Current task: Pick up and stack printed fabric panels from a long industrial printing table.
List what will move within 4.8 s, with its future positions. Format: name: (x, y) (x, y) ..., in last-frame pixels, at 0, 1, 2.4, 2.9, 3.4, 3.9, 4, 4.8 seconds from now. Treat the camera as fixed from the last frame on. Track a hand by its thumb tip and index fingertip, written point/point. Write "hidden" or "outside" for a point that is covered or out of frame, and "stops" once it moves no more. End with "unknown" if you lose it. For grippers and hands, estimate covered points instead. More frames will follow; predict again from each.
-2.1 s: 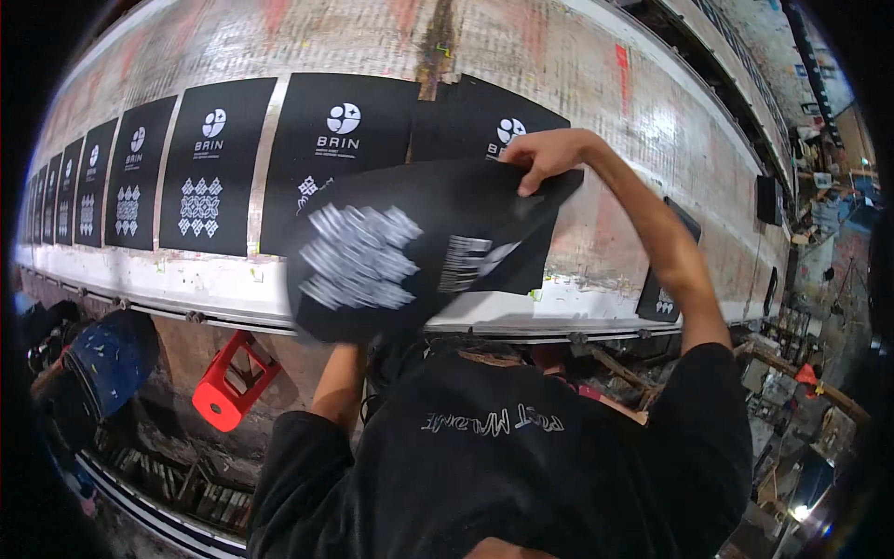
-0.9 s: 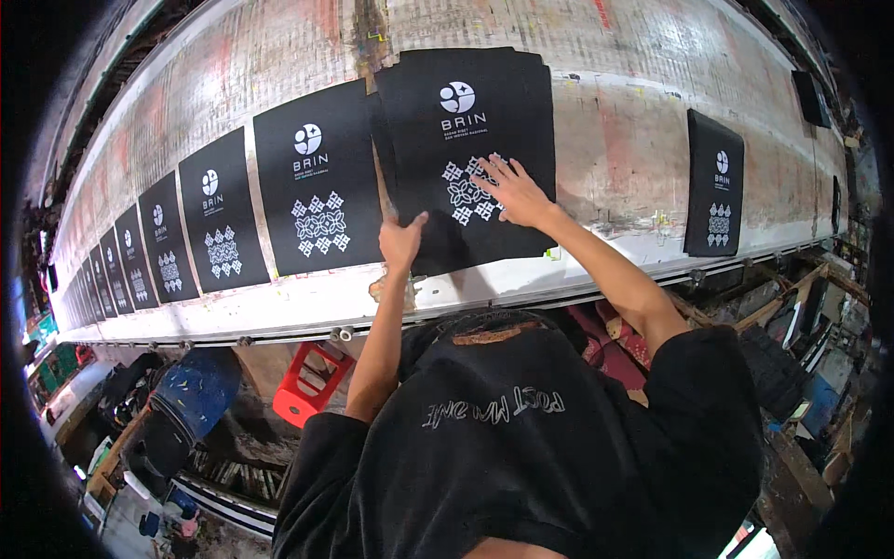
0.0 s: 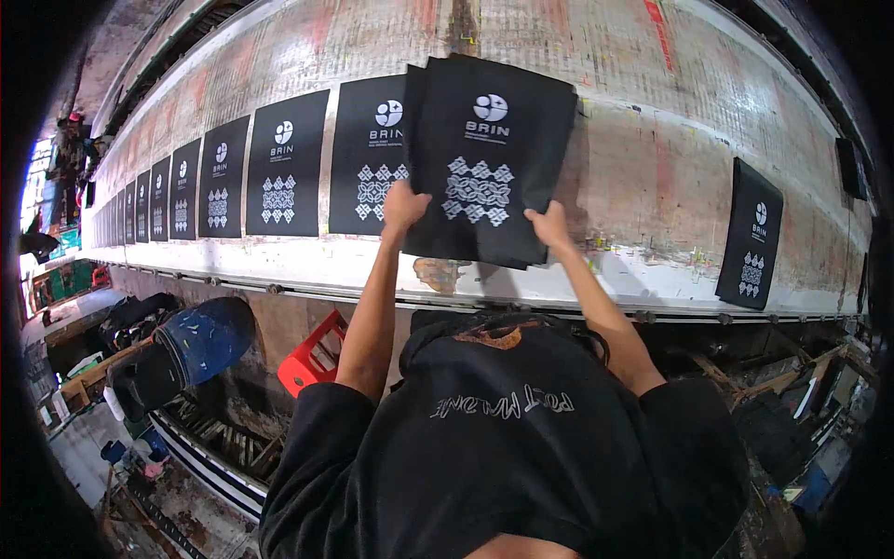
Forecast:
stack of black printed fabric panels: (485, 158) (280, 152) (253, 181) (195, 201) (178, 200) (160, 207) (156, 211) (134, 219)
left hand: (425, 197)/(410, 188) (211, 141)/(225, 135) (260, 207)/(261, 206) (217, 226)/(211, 227) (188, 216)/(188, 206) (176, 222)/(176, 223) (170, 225)/(171, 221) (149, 226)/(151, 223)
right hand: (527, 212)/(534, 203) (384, 115)/(385, 115) (334, 210)/(352, 197) (255, 217)/(271, 207) (236, 225)/(244, 214) (207, 223)/(216, 217) (209, 224)/(214, 217) (173, 233)/(178, 229)

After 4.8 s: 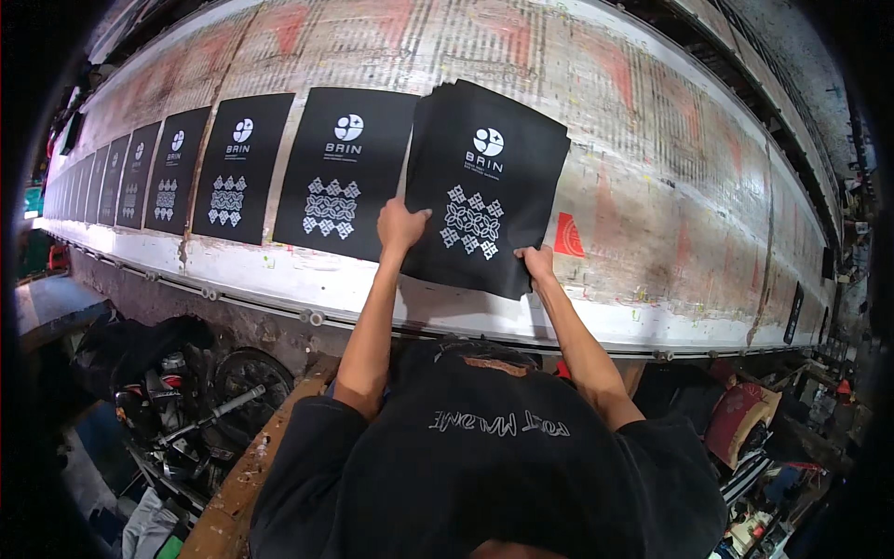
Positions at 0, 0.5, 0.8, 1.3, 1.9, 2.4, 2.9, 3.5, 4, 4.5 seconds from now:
stack of black printed fabric panels: (482, 186) (348, 171) (359, 186) (402, 130) (526, 198) (561, 216) (569, 211) (522, 184) (544, 199) (545, 202)
left hand: (429, 211)/(412, 202) (292, 211)/(269, 209) (308, 225)/(306, 212) (381, 204)/(359, 187) (458, 205)/(437, 175) (489, 228)/(484, 209) (419, 227)/(370, 219) (448, 223)/(411, 184) (457, 204)/(443, 190) (462, 216)/(451, 198)
right hand: (517, 251)/(516, 244) (376, 224)/(393, 223) (402, 232)/(413, 223) (467, 215)/(476, 186) (586, 217)/(598, 199) (609, 249)/(659, 226) (641, 184)/(609, 162) (595, 226)/(606, 208) (619, 224)/(630, 211) (606, 236)/(609, 228)

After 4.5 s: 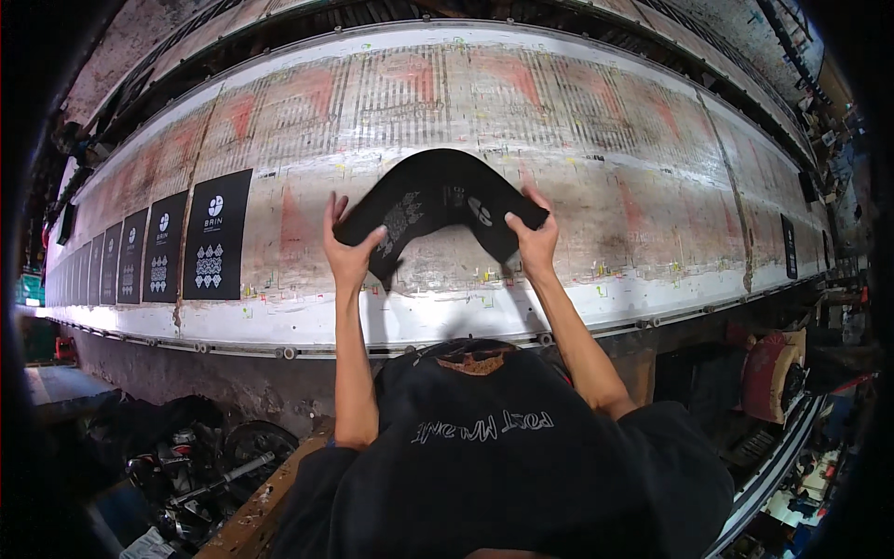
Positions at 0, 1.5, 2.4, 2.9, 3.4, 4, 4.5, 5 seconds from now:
stack of black printed fabric panels: (440, 193) (448, 202) (437, 230) stops
left hand: (373, 221)/(363, 210) (383, 255)/(380, 243) (396, 274)/(378, 269) (469, 94)/(449, 67) unknown
right hand: (516, 210)/(519, 204) (465, 115)/(461, 98) (482, 279)/(498, 276) (597, 242)/(606, 227) (758, 202)/(762, 191) unknown

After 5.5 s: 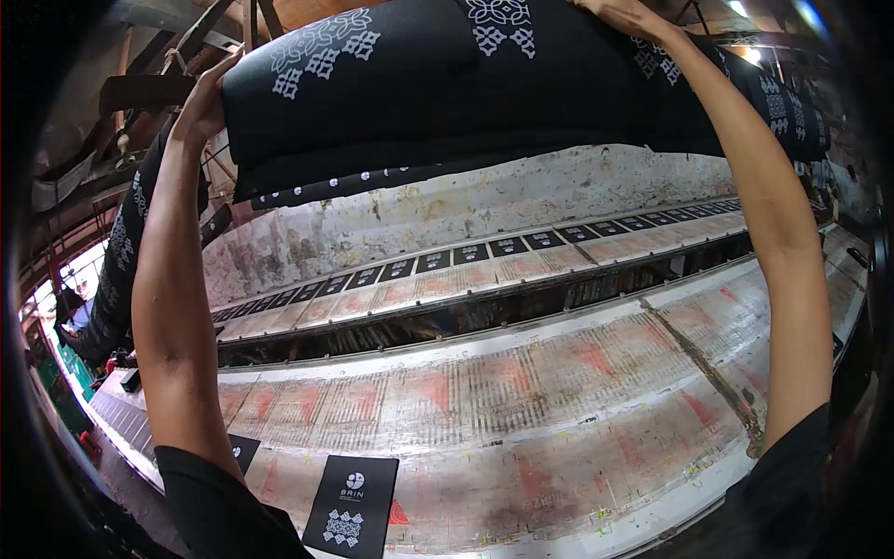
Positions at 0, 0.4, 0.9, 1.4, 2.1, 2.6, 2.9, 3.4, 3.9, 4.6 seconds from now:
bundle of black printed fabric panels: (391, 87) (436, 91) (353, 335) (548, 489) (558, 502) (572, 490) stops
bundle of black printed fabric panels: hidden hidden hidden hidden hidden (521, 106) (544, 81) (540, 75) (528, 79) (478, 81)
left hand: (238, 49)/(262, 57) (280, 47)/(288, 28) (245, 421)/(242, 397) (464, 499)/(459, 481) (521, 536)/(515, 527) (402, 366)/(391, 352) outside/(371, 21) outside outside/(441, 5) outside/(333, 16)
right hand: outside/(580, 7) (580, 2)/(585, 8) (607, 52)/(619, 35) (627, 427)/(603, 430) (604, 515)/(609, 505) (650, 440)/(652, 418) (702, 289)/(694, 262) (694, 43)/(687, 30) (721, 44)/(704, 38) (677, 20)/(670, 20)

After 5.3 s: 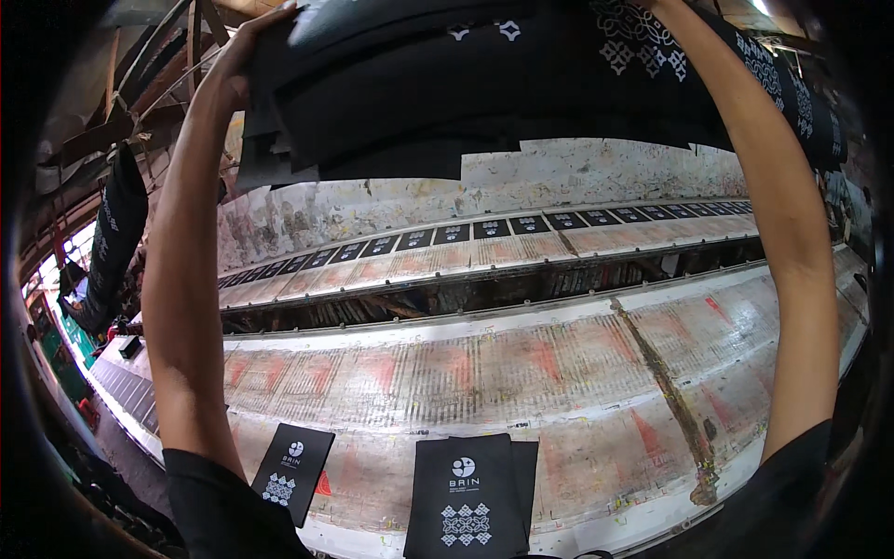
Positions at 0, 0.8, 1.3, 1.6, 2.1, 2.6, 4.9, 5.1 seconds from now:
bundle of black printed fabric panels: (426, 84) (212, 234) (403, 452) (457, 479) (448, 461) (474, 510) (507, 513) (500, 514)
left hand: (286, 14)/(298, 19) (118, 293)/(128, 275) (276, 438)/(284, 428) (373, 443)/(380, 447) (399, 383)/(405, 390) (430, 509)/(428, 505) (390, 489)/(376, 492) (403, 509)/(389, 520)
right hand: outside (449, 30)/outside (477, 378)/(469, 387) (497, 422)/(491, 422) (499, 401)/(495, 395) (517, 512)/(521, 493) (556, 526)/(563, 504) (558, 527)/(565, 508)

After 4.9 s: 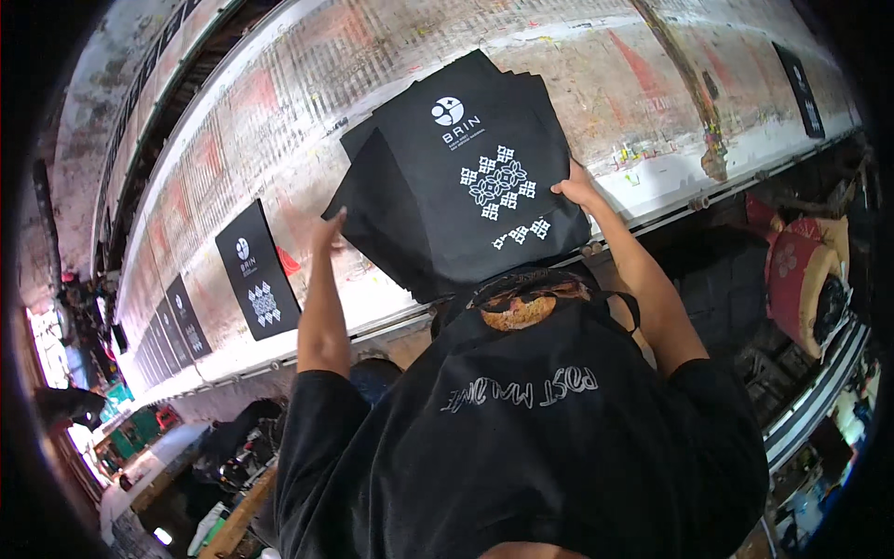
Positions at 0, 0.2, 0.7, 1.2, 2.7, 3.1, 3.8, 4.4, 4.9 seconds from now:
bundle of black printed fabric panels: (475, 175) (468, 178) (470, 175) (529, 190) (449, 182) (438, 192) (426, 194) (392, 136) (396, 160)
black printed fabric panel: (374, 210) (363, 208) (339, 230) (425, 166) hidden hidden hidden hidden hidden
left hand: (336, 223)/(326, 235) (364, 233)/(359, 253) (309, 257)/(315, 264) (373, 76)/(388, 85) (406, 205)/(404, 212) (394, 238)/(380, 245) (389, 228)/(395, 230) (375, 206)/(344, 198) (342, 206)/(322, 201)
right hand: (546, 187)/(543, 154) (548, 186)/(546, 158) (545, 186)/(544, 154) (542, 185)/(544, 157) (531, 163)/(524, 159) (503, 199)/(518, 180) (483, 192)/(485, 180) (473, 141)/(486, 126) (479, 138)/(485, 114)

